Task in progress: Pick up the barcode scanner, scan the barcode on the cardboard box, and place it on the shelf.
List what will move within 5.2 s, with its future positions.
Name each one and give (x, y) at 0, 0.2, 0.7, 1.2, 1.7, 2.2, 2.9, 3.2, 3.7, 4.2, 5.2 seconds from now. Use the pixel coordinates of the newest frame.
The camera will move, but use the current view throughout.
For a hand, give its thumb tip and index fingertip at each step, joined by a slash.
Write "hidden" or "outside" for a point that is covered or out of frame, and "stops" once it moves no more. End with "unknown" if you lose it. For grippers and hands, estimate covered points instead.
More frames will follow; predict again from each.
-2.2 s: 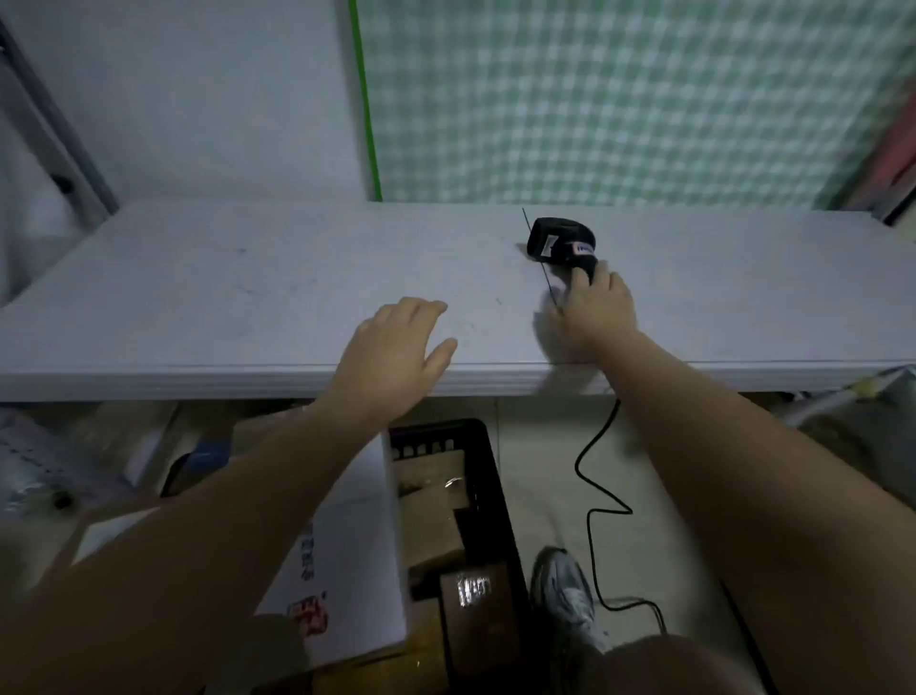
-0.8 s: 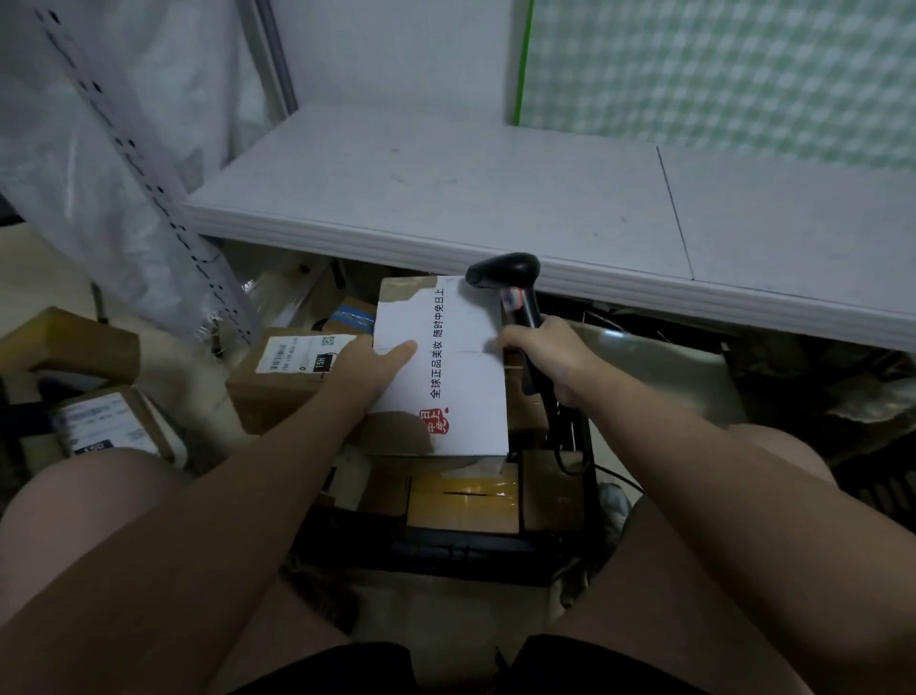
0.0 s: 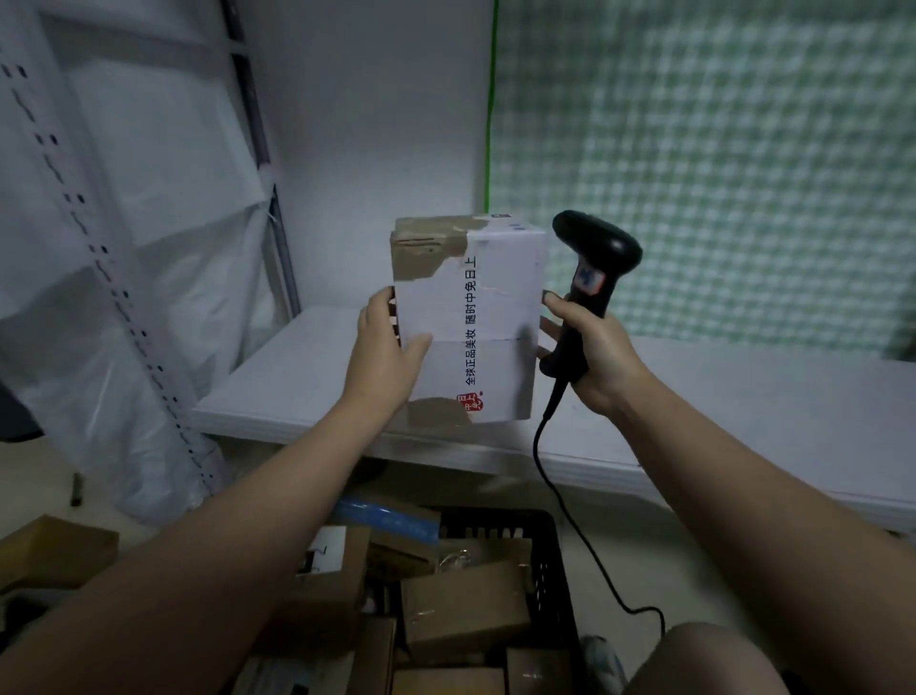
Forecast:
black barcode scanner: (587, 287) (574, 303) (553, 259) (544, 366) (526, 364) (502, 303) (510, 311) (494, 308) (473, 318) (505, 333) (497, 340)
white printed cardboard box: (467, 321) (470, 322) (467, 332) (453, 359) (446, 359) (417, 350) (412, 339) (411, 342) (416, 298) (431, 322) (435, 319)
left hand: (428, 330)/(403, 288) (441, 316)/(411, 306) (432, 284)/(425, 284) (445, 362)/(391, 340) (474, 376)/(426, 338) (381, 324)/(334, 327) (369, 323)/(336, 306) (388, 338)/(340, 309) (406, 351)/(373, 337) (428, 359)/(379, 298) (408, 272)/(396, 245)
right hand: (540, 301)/(539, 293) (538, 310)/(535, 307) (520, 297)/(526, 286) (513, 373)/(512, 377) (496, 374)/(500, 373) (479, 310)/(490, 315) (481, 311)/(487, 321) (465, 318)/(473, 321) (447, 351)/(458, 338) (479, 349)/(485, 348) (477, 341)/(502, 368)

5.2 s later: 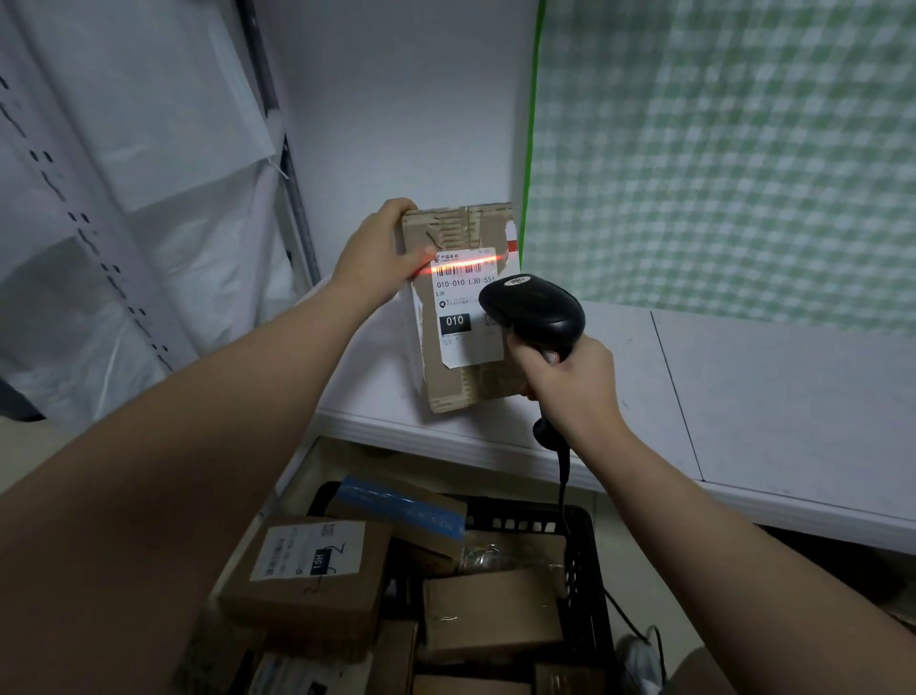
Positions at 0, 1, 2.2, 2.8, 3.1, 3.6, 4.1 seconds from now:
black barcode scanner: (541, 337) (547, 325) (488, 286) (442, 280) (443, 275) (458, 350) (420, 559)
white printed cardboard box: (464, 307) (468, 313) (387, 314) (357, 262) (355, 257) (354, 265) (354, 265)
brown box with handwritten numbers: (311, 576) (311, 576) (311, 576) (311, 576) (311, 576) (311, 576) (332, 567)
left hand: (432, 247)/(418, 212) (439, 254)/(403, 211) (362, 323)/(400, 279) (338, 260)/(359, 236) (352, 253)/(364, 228) (378, 361)/(373, 322) (309, 550)/(287, 512)
right hand: (516, 337)/(545, 373) (517, 324)/(519, 328) (459, 274)/(461, 281) (422, 270)/(427, 282) (421, 265)/(427, 277) (427, 341)/(436, 356) (382, 550)/(391, 550)

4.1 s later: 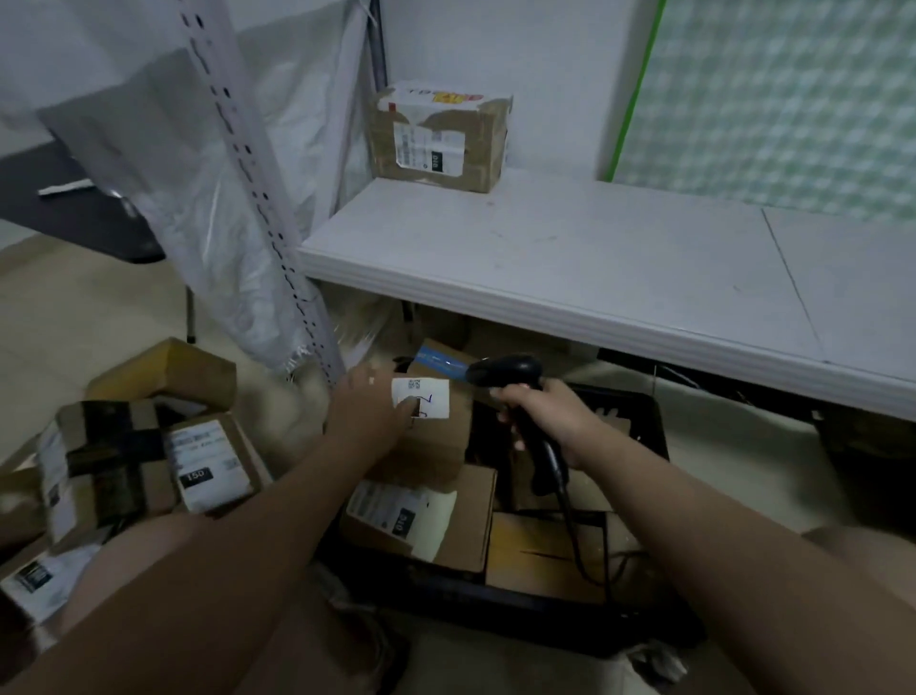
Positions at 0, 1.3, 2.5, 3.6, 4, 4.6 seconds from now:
black barcode scanner: (527, 407) (644, 270) (674, 242) (669, 254) (697, 235) (669, 229)
brown box with handwritten numbers: (422, 423) (547, 238) (559, 219) (564, 229) (559, 244) (564, 176)
left hand: (413, 395)/(388, 362) (543, 224)/(490, 172) (577, 250)/(505, 161) (574, 239)/(505, 212) (511, 255)/(540, 223) (560, 170)/(559, 155)
right hand: (491, 394)/(496, 399) (611, 266)/(612, 259) (641, 240)/(654, 273) (640, 240)/(645, 244) (666, 205)/(661, 225) (649, 220)/(645, 229)

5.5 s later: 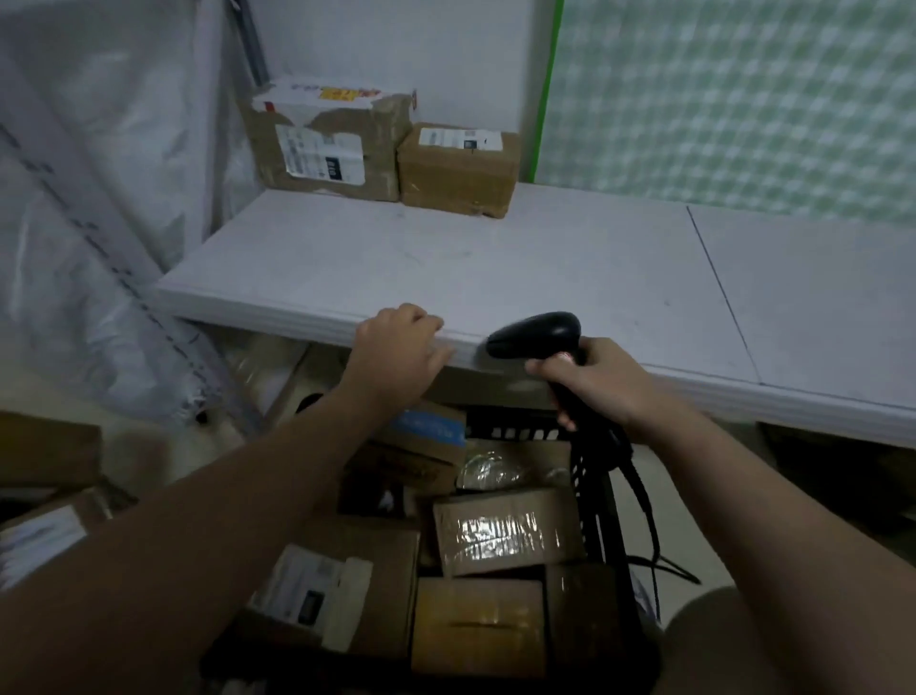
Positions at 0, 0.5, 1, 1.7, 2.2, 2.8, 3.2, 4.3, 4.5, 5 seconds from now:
black barcode scanner: (565, 373) (494, 488) (537, 485) (634, 344) (664, 304) (592, 303) (588, 291) (628, 286) stops
brown box with printed characters: (508, 530) (508, 530) (512, 520) (472, 365) (497, 286) (503, 281) (504, 262) (487, 227) (488, 225) (527, 224)
left hand: (454, 340)/(434, 327) (397, 530)/(390, 490) (471, 574)/(470, 474) (438, 371)/(399, 311) (434, 352)/(453, 253) (487, 281)/(438, 231) (475, 270)/(465, 279) (483, 273)/(418, 205) (481, 274)/(418, 205) (510, 256)/(437, 212)
right hand: (530, 362)/(548, 379) (466, 512)/(475, 478) (516, 507)/(521, 483) (588, 338)/(591, 318) (629, 276)/(625, 279) (556, 269)/(558, 272) (552, 271)/(551, 270) (589, 283)/(623, 320) (587, 283)/(626, 322) (579, 273)/(593, 258)

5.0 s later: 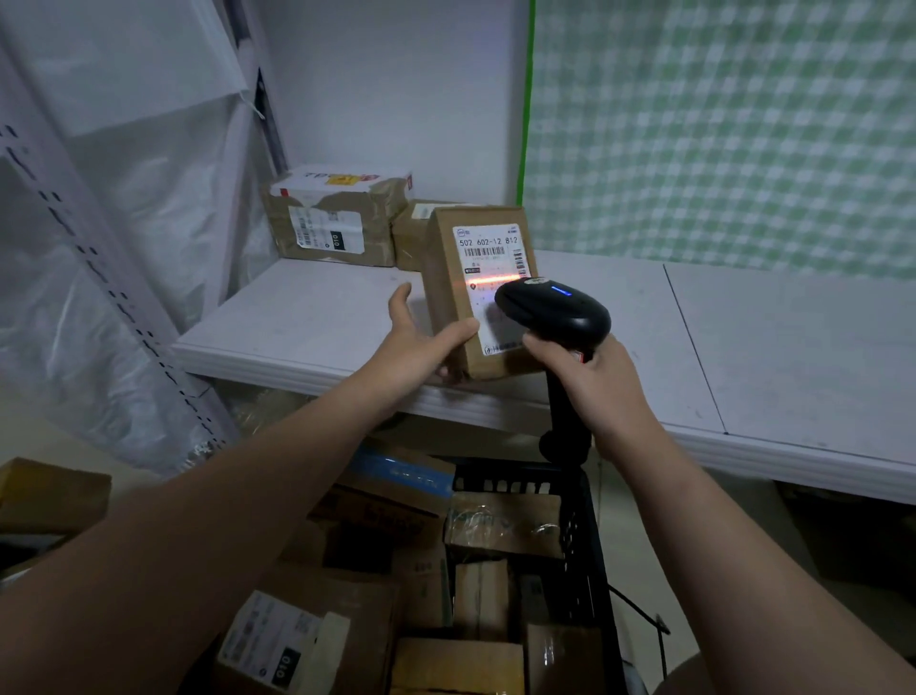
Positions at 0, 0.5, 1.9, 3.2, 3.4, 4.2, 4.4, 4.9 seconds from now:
black barcode scanner: (561, 344) (562, 349) (668, 315) (450, 571) (458, 557) (603, 366) (647, 392) (605, 370)
brown box with printed characters: (482, 291) (482, 336) (559, 246) stops
brown box with pale yellow sticker: (308, 638) (308, 638) hidden (312, 649) (317, 647) (436, 426) (470, 316) (499, 334)
left hand: (471, 318)/(410, 281) (464, 351)/(467, 312) (555, 242)/(568, 218) (378, 641)/(392, 562) (383, 650)/(399, 556) (411, 343)/(380, 312) (391, 308)/(379, 326) (459, 376)/(403, 304)
right hand: (524, 334)/(534, 321) (529, 326)/(536, 333) (653, 293)/(642, 300) (421, 579)/(430, 576) (431, 559)/(441, 557) (576, 339)/(577, 356) (627, 360)/(624, 369) (577, 348)/(587, 337)

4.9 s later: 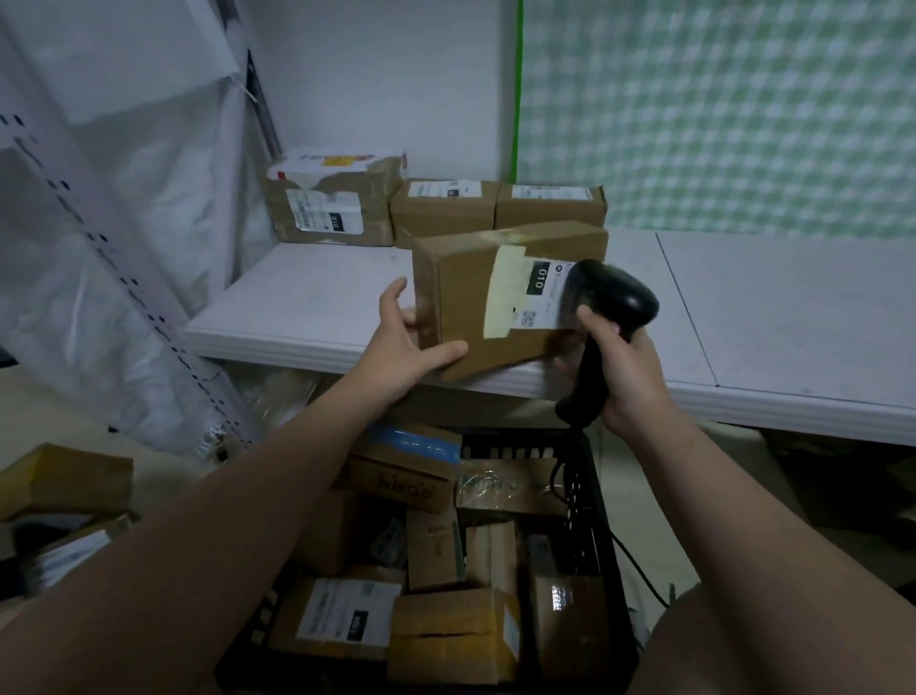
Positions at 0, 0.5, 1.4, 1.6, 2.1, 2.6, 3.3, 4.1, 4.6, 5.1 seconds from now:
black barcode scanner: (604, 330) (595, 316) (590, 289) (591, 293) (587, 291) (658, 330) (735, 297) (636, 349) (541, 484) (526, 516)
brown box with pale yellow sticker: (504, 298) (519, 279) (480, 259) (480, 260) (481, 259) (602, 299) (665, 246) (652, 248) (652, 248) hidden
left hand: (466, 341)/(410, 277) (503, 283)/(474, 249) (469, 326)/(422, 267) (469, 326)/(422, 266) (470, 324)/(425, 266) (560, 304)/(562, 274) (641, 266)/(644, 243) (565, 339)/(548, 321) (441, 517)/(432, 493) (501, 679)/(509, 587)
right hand: (577, 310)/(586, 301) (566, 296)/(571, 307) (559, 288)/(567, 323) (562, 290)/(568, 327) (558, 291)/(564, 318) (634, 298)/(646, 303) (714, 271)/(711, 278) (601, 331)/(600, 349) (512, 492)/(522, 500) (500, 531)/(513, 536)

